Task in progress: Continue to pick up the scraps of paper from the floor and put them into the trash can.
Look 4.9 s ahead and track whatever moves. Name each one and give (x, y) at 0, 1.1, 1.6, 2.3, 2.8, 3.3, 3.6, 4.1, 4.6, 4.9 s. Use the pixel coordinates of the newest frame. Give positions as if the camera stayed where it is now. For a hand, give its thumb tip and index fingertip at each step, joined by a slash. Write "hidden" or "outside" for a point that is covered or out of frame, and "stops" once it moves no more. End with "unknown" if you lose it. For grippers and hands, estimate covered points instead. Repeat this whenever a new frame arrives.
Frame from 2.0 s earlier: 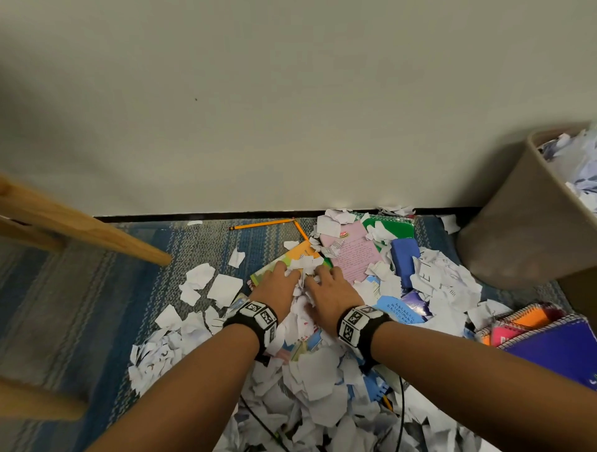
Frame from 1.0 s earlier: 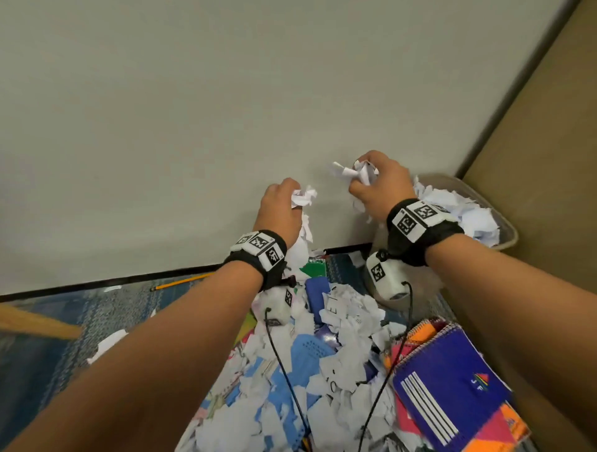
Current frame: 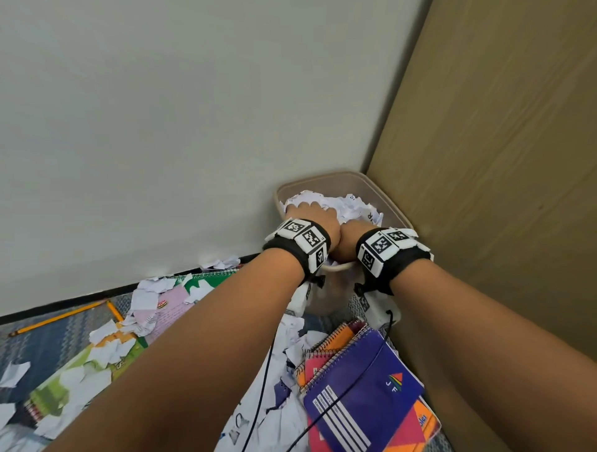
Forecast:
left hand: (329, 223)/(325, 214) (279, 229)/(288, 215) (154, 255)/(165, 254) outside/(37, 403) outside outside outside outside outside outside
right hand: (331, 250)/(336, 247) (380, 240)/(388, 234) (317, 179)/(325, 170) (120, 442)/(130, 365) outside outside/(103, 427) outside/(68, 438) outside outside/(23, 450) outside

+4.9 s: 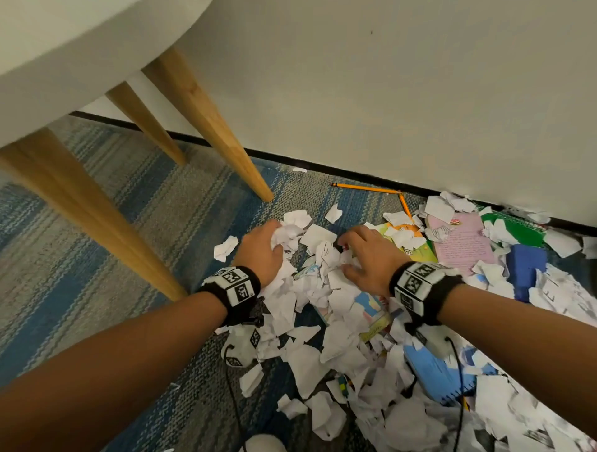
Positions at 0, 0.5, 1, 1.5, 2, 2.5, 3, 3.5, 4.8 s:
large handful of white paper scraps: (285, 248) (233, 266) (235, 269) (236, 268) (236, 267) (236, 268) (236, 268) (237, 268) (255, 248)
handful of white paper scraps: hidden hidden hidden hidden hidden (267, 358) (256, 349) (261, 370) (384, 230)
left hand: (277, 244)/(282, 232) (225, 251)/(221, 248) (228, 254)/(226, 252) (231, 253)/(228, 249) (231, 255)/(229, 248) (231, 254)/(228, 249) (230, 255)/(229, 250) (230, 254)/(229, 248) (254, 234)/(254, 227)
right hand: (341, 269)/(340, 244) (299, 236)/(310, 196) (251, 315)/(249, 265) (286, 347)/(261, 335) (291, 308)/(254, 309) (305, 373)/(282, 365) (277, 361)/(245, 352) (278, 387)/(256, 375) (388, 234)/(383, 228)

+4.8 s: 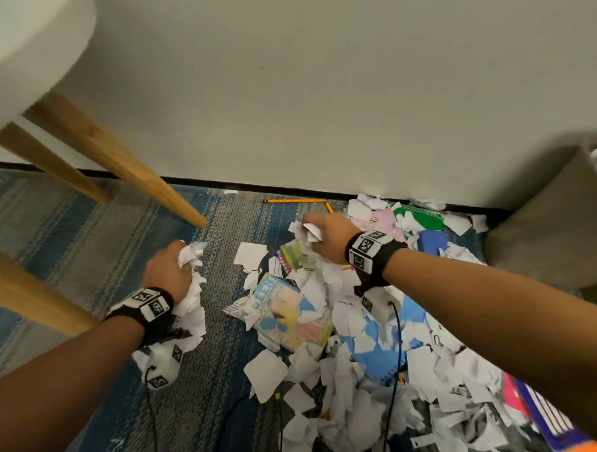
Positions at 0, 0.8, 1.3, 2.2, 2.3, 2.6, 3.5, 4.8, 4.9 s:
large handful of white paper scraps: (192, 275) outside outside outside outside outside hidden hidden hidden
handful of white paper scraps: (309, 237) outside outside outside outside hidden hidden hidden hidden
left hand: (187, 261)/(187, 254) outside outside outside (594, 220)/outside outside outside (353, 304)/(376, 297) (351, 295)/(362, 291)
right hand: (312, 239)/(308, 235) outside outside outside outside outside outside (461, 302)/(460, 262) (465, 296)/(459, 263)

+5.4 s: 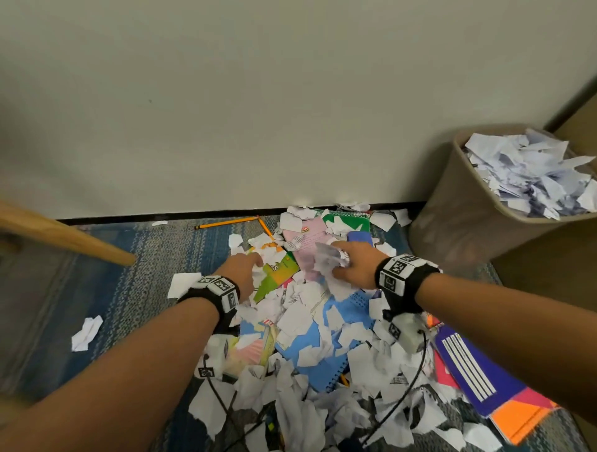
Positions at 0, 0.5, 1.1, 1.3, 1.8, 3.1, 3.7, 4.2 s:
small handful of white paper scraps: hidden hidden hidden hidden hidden (288, 291) (288, 280) (313, 201)
handful of white paper scraps: hidden hidden (303, 263) (301, 272) (308, 259) (337, 272) (340, 270) (388, 164)
left hand: (246, 279)/(261, 264) (268, 312)/(251, 256) (291, 292)/(275, 236) (284, 288)/(280, 252) (258, 269)/(273, 255) (265, 297)/(289, 272) (275, 293)/(291, 276) (312, 200)/(315, 184)
right hand: (333, 270)/(329, 256) (326, 292)/(325, 257) (285, 334)/(285, 281) (297, 310)/(297, 292) (307, 255)/(311, 250) (342, 258)/(336, 252) (343, 258)/(337, 251) (392, 136)/(388, 127)

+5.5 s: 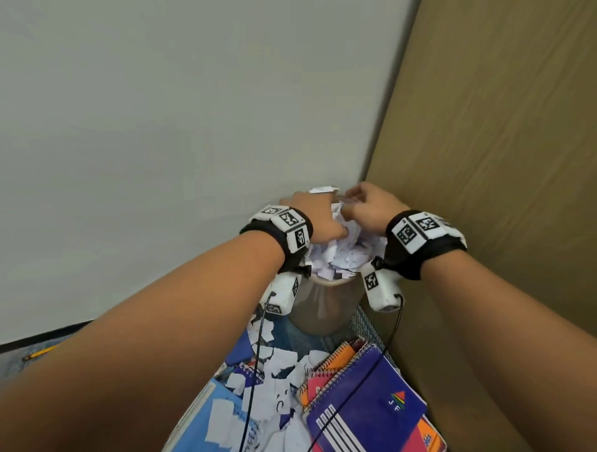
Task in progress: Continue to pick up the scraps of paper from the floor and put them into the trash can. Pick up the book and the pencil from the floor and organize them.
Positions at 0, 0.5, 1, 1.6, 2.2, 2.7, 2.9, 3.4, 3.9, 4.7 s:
green and purple spiral notebooks: (222, 306) (222, 306) (222, 306) (222, 306) (222, 306) (222, 306) (179, 337) (172, 328) (152, 315) (144, 336)
left hand: (347, 232)/(339, 202) (307, 223)/(303, 223) (189, 293)/(185, 294) (169, 339)/(165, 305) (191, 355)/(190, 308) (148, 357)/(144, 344) (131, 355)/(125, 339) (132, 337)/(113, 337) (95, 325)/(101, 299) (117, 320)/(126, 342)
right hand: (339, 212)/(344, 195) (327, 179)/(313, 170) (234, 239)/(232, 232) (241, 286)/(261, 271) (250, 291)/(252, 294) (227, 318)/(229, 319) (220, 314)/(218, 305) (212, 315)/(204, 301) (196, 286)/(185, 277) (180, 296)/(170, 284)

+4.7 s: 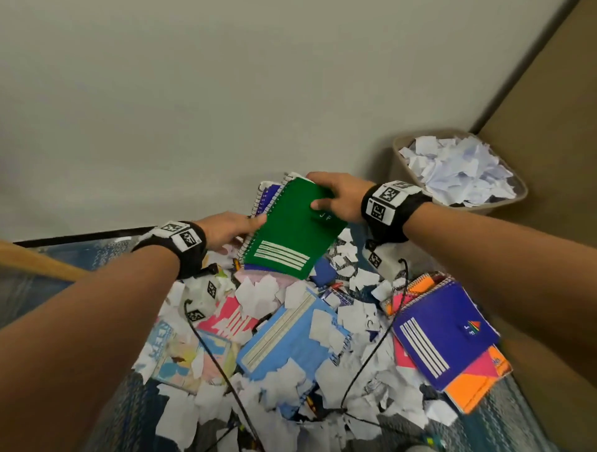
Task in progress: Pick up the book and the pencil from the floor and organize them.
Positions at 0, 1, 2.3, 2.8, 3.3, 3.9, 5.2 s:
green and purple spiral notebooks: (294, 228) (468, 347) stops
light blue notebook: (291, 345) (291, 345) (260, 220) (248, 223) (234, 207) (210, 179) hidden
dark blue and light blue notebooks with red pen: hidden (347, 310) (330, 330) (309, 266) (313, 236) (293, 223) (480, 337)
pink illustrated book: (263, 284) (263, 284) (277, 287) (250, 253) (251, 236) (243, 224) (257, 229)
left hand: (272, 212)/(265, 235) (271, 300)/(255, 293) (227, 229)/(230, 211) (214, 233)/(217, 219) (208, 235)/(209, 214) (174, 196)/(170, 168) (278, 278)/(277, 280)
right hand: (313, 204)/(303, 192) (395, 282)/(379, 284) (340, 307)/(340, 293) (312, 241)/(310, 223) (326, 202)/(325, 191) (325, 185)/(312, 169) (441, 272)/(441, 277)

